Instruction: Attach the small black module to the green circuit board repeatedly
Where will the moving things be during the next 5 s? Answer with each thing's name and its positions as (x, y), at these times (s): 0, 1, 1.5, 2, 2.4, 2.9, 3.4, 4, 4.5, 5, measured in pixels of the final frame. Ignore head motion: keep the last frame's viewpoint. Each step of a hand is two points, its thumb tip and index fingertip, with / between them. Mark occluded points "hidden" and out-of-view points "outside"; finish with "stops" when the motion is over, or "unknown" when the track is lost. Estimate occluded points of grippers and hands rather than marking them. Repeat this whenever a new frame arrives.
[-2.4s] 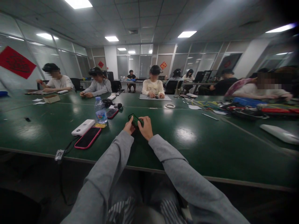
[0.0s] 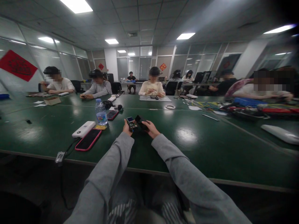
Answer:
green circuit board with small screen: hidden (129, 125) (129, 125) (129, 125) (131, 124) (133, 125) (135, 124) (136, 122) (143, 120) (144, 125)
small black module cover: (142, 123) (169, 122) (200, 131) (269, 153) stops
right hand: (143, 121)/(144, 121) (171, 126)/(175, 121) unknown

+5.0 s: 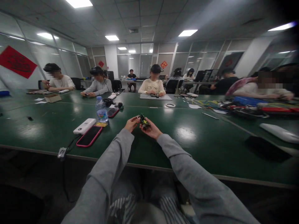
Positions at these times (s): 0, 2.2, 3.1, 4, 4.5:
green circuit board with small screen: (144, 122) hidden (136, 122) (136, 123) hidden
small black module cover: (267, 148) hidden hidden hidden (144, 117)

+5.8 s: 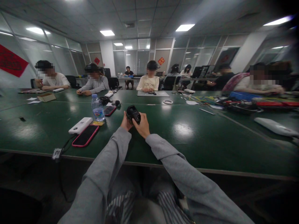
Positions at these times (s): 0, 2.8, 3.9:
small black module cover: (135, 114) (247, 139) (247, 139)
right hand: (134, 120)/(139, 113) (219, 119)/(228, 116) (131, 123)/(133, 114)

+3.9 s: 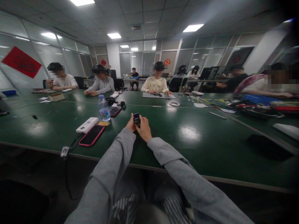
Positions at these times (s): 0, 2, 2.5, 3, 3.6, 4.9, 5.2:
green circuit board with small screen: (137, 120) hidden hidden (228, 125) (139, 122) (142, 121) (142, 121)
small black module cover: (269, 147) (269, 147) (240, 134) (225, 127) hidden hidden hidden
left hand: (133, 113)/(141, 117) (133, 115)/(135, 116) (134, 115)/(135, 116) (136, 118)/(136, 116) (141, 118)/(136, 116) (143, 123)/(140, 115) (143, 122)/(141, 115)

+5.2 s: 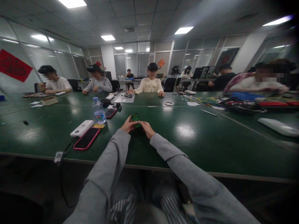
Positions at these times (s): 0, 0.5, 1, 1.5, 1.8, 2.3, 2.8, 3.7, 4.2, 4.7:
small black module cover: hidden (139, 119) (136, 120) (135, 119) (143, 114) (144, 121) (142, 121) stops
left hand: (138, 122)/(135, 115) (136, 115)/(139, 117) (133, 115)/(137, 117) (129, 116)/(135, 119) stops
right hand: (138, 121)/(137, 123) (139, 123)/(143, 116) (136, 125)/(136, 117) (136, 124)/(136, 116) (142, 117)/(148, 110) (146, 116)/(145, 118) (142, 119)/(143, 117) stops

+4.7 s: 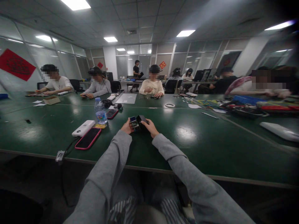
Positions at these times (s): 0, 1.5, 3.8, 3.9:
small black module cover: (142, 123) (142, 125) (258, 146) (258, 146)
right hand: (142, 121)/(144, 119) (145, 122)/(145, 120) (136, 130)/(135, 122) (134, 127)/(132, 120)

